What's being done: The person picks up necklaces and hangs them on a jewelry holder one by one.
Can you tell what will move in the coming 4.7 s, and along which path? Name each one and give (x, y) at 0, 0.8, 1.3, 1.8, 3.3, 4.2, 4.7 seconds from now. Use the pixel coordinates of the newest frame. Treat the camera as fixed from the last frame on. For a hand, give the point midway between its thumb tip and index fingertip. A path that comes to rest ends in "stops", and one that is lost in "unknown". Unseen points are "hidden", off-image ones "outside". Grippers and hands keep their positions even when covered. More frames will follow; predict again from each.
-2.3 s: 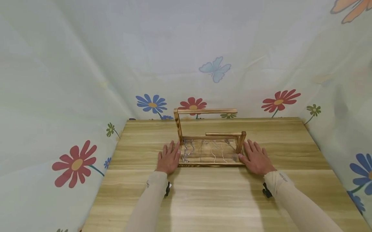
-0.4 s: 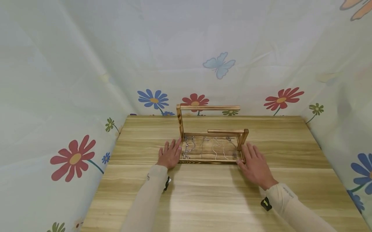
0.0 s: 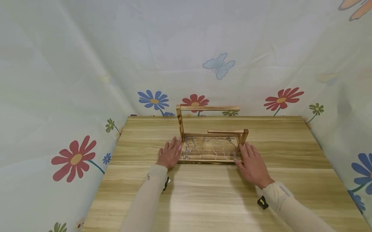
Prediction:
right hand: (233, 151) (225, 149) (224, 146) (227, 147) (227, 152) (227, 149) (230, 146)

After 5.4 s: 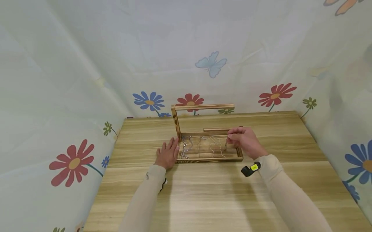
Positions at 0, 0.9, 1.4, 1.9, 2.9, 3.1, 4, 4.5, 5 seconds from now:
thin gold necklace with bar pendant: (226, 144) (215, 137) (206, 135) (201, 130) (198, 125) (197, 125) (199, 121) (204, 120) (211, 119)
right hand: (223, 134) (213, 122) (203, 119) (196, 116) (191, 111) (190, 113) (192, 105) (196, 103) (204, 103)

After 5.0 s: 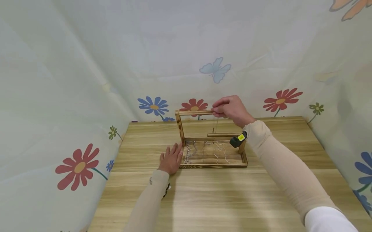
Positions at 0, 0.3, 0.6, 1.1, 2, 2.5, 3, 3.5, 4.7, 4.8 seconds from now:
thin gold necklace with bar pendant: (215, 124) (221, 123) (225, 123) (231, 123) (243, 122) (242, 122) (239, 122) (236, 122) (227, 122) (227, 123)
right hand: (208, 108) (213, 108) (218, 107) (226, 106) (239, 104) (239, 103) (236, 103) (232, 103) (223, 104) (223, 104)

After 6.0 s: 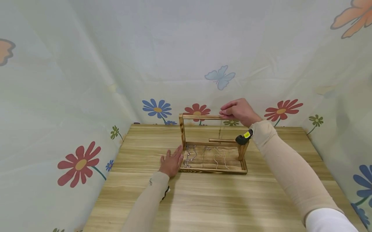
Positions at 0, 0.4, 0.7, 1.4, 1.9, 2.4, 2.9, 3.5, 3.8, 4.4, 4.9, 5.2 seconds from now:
thin gold necklace with bar pendant: (221, 128) (219, 128) (218, 128) (213, 129) (210, 129) (207, 130) (202, 130) (200, 130) (195, 130) (196, 131) (192, 130) (192, 130)
right hand: (217, 110) (215, 109) (213, 109) (208, 110) (204, 111) (201, 112) (195, 112) (191, 112) (189, 112) (188, 116) stops

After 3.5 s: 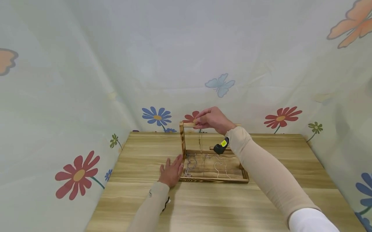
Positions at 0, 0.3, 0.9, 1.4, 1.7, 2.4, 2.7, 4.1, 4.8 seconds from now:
thin gold necklace with bar pendant: (200, 137) (196, 137) (196, 137) (192, 137) stops
thin silver chain necklace: (226, 169) (226, 169) (226, 169) (226, 169) (226, 169) (226, 169) (226, 169) (218, 166) (220, 162)
right hand: (192, 119) (189, 119) (188, 123) (187, 122) (186, 122) (200, 132) (208, 142) (212, 170) (215, 162)

